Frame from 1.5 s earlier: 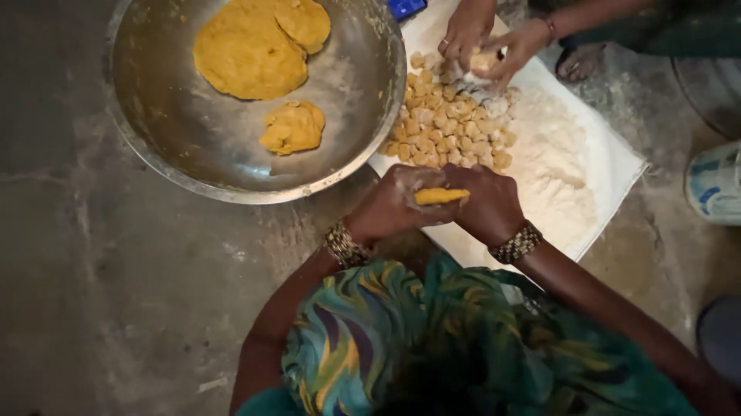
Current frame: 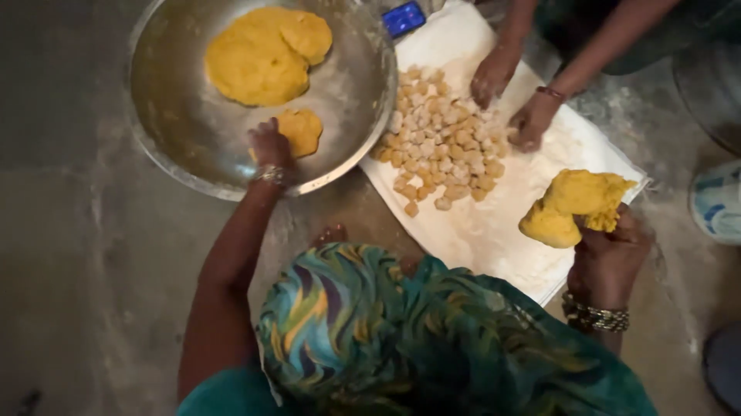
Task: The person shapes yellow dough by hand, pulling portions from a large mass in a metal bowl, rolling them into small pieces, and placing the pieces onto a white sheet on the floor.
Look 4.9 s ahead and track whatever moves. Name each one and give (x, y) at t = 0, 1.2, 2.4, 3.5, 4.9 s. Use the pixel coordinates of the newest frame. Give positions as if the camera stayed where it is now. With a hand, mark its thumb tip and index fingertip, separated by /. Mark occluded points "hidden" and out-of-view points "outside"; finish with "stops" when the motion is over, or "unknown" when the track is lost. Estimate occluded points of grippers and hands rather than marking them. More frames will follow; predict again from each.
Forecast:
yellow dough portion: (573, 206) (586, 181) (610, 200) (592, 195) (540, 160)
left hand: (286, 149)/(276, 138) (574, 147)/(599, 158) (660, 162)/(666, 147) (612, 219)/(622, 185) (552, 101)/(560, 119)
right hand: (578, 216)/(590, 198) (676, 225)/(683, 184) (615, 229)/(573, 195) (567, 222)/(563, 213) (511, 228)/(506, 224)

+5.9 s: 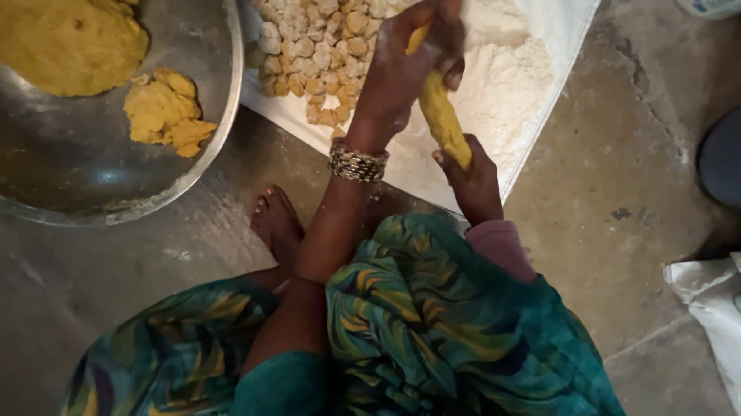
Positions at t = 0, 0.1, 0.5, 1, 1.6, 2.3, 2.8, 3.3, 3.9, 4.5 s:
yellow dough portion: (439, 106) (433, 120) (440, 125) (547, 157) (416, 105) (453, 158) (479, 150) (481, 118) (473, 76) (472, 109)
left hand: (441, 28)/(447, 33) (410, 11)/(421, 44) (392, 27)/(407, 45) (488, 81)/(497, 66) (406, 44)/(415, 44) (464, 111)/(464, 105) (442, 124)/(451, 117) (475, 149)/(486, 132) (477, 97)/(479, 64) (469, 122)/(471, 82)
right hand: (436, 154)/(443, 146) (438, 158)/(445, 150) (474, 170)/(470, 147) (489, 130)/(496, 68) (424, 149)/(418, 146) (450, 196)/(451, 189) (497, 200)/(525, 199) (513, 201)/(515, 208) (508, 212)/(518, 202) (518, 215)/(524, 207)

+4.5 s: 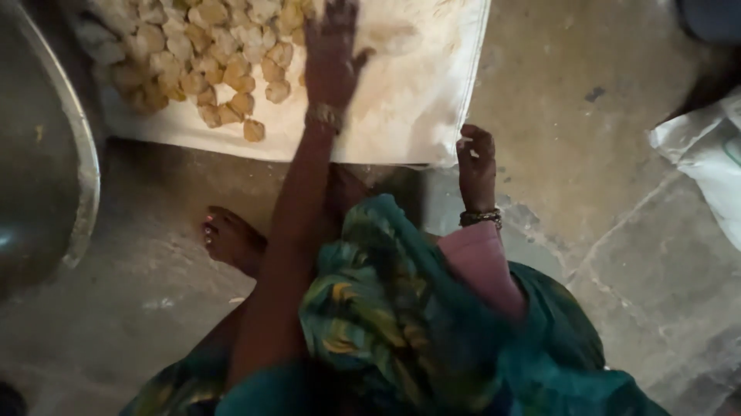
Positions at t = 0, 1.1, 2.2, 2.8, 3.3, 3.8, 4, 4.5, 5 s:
yellow dough portion: (370, 37) (373, 119) (275, 116) (264, 122) (333, 113) (315, 120) (315, 121) (327, 128) (313, 122)
left hand: (374, 53)/(354, 4) (393, 108)/(382, 96) (217, 46)/(253, 66) (173, 46)/(208, 51) (302, 109)/(302, 84) (319, 125)/(307, 104) (315, 128)/(304, 107) (325, 130)/(317, 100) (313, 126)/(306, 107)
right hand: (460, 143)/(465, 131) (363, 85)/(361, 74) (309, 157)/(313, 154) (317, 165)/(321, 134) (325, 134)/(336, 93) (324, 133)/(321, 112) (330, 129)/(328, 112) (332, 108)/(314, 89) (321, 131)/(319, 110)

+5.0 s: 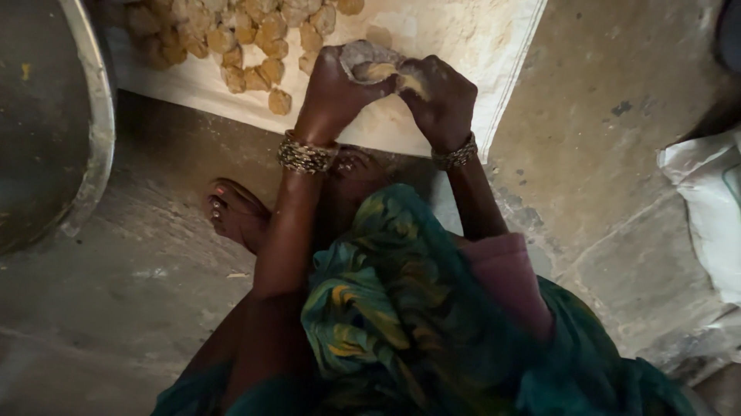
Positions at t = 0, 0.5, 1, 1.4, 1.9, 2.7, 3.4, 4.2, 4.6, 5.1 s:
yellow dough portion: (396, 77) (434, 71) (399, 79) (422, 80) (424, 111) (393, 83) (401, 78) (392, 85) (438, 87) (413, 83)
left hand: (397, 82)/(390, 60) (377, 94)/(366, 56) (395, 85)/(387, 52) (396, 94)/(386, 64) (424, 96)/(426, 69) (392, 91)/(390, 68) (400, 87)/(390, 54) (391, 93)/(388, 68) (396, 103)/(390, 60) (412, 91)/(405, 56)
right hand: (401, 88)/(407, 66) (433, 54)/(428, 41) (389, 95)/(400, 66) (430, 72)/(430, 66) (440, 80)/(421, 47) (408, 90)/(407, 75) (392, 101)/(406, 66) (404, 104)/(403, 82) (461, 58)/(445, 45) (403, 97)/(415, 67)

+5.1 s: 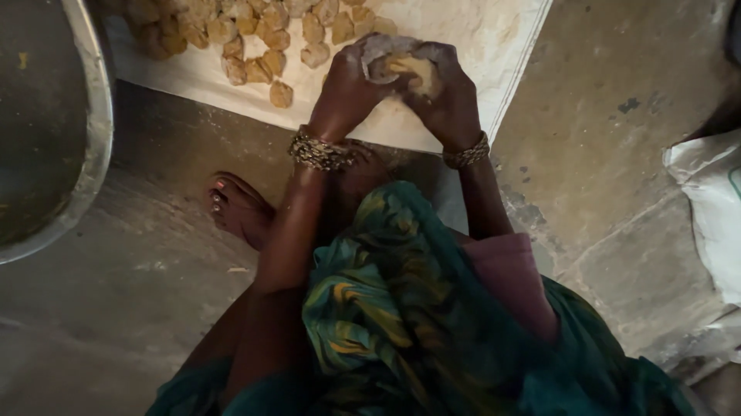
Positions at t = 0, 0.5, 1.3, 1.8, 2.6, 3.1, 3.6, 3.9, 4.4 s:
yellow dough portion: (413, 72) (439, 70) (416, 75) (477, 55) (411, 75) (466, 56) (415, 66) (412, 69) (465, 48)
left hand: (413, 80)/(406, 43) (394, 88)/(374, 42) (421, 88)/(418, 53) (381, 82)/(365, 32) (416, 85)/(407, 56) (386, 77)/(377, 45) (412, 80)/(409, 45) (422, 79)/(417, 53) (382, 70)/(367, 22)
right hand: (403, 86)/(416, 54) (433, 70)/(443, 52) (415, 87)/(429, 63) (467, 50)/(468, 40) (410, 88)/(420, 64) (447, 63)/(458, 35) (416, 85)/(429, 58) (418, 79)/(426, 59) (451, 60)/(461, 31)

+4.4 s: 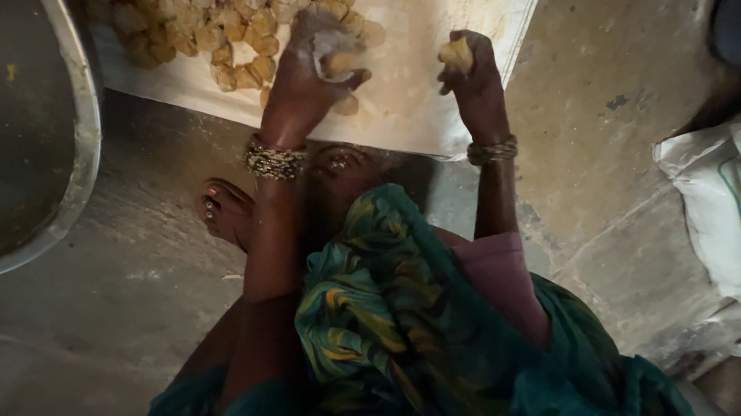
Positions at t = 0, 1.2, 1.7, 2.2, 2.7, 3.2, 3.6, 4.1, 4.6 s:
large metal bowl: (46, 129) (46, 129) (7, 195) outside (82, 375) outside outside outside outside
yellow dough portion: (455, 54) (484, 44) hidden hidden hidden hidden hidden hidden hidden
left hand: (373, 77)/(356, 30) (334, 70)/(304, 28) (168, 162)/(155, 143) (49, 252)/(48, 241) (40, 224)/(31, 213) (30, 182)/(39, 175) (81, 208)/(58, 192) outside unknown
right hand: (441, 66)/(451, 37) (483, 46)/(474, 42) (451, 88)/(440, 84) (436, 64)/(422, 61) (175, 151)/(179, 163) (358, 100)/(350, 90) (408, 133)/(398, 127) (384, 158)/(377, 149) (142, 176)/(95, 142)

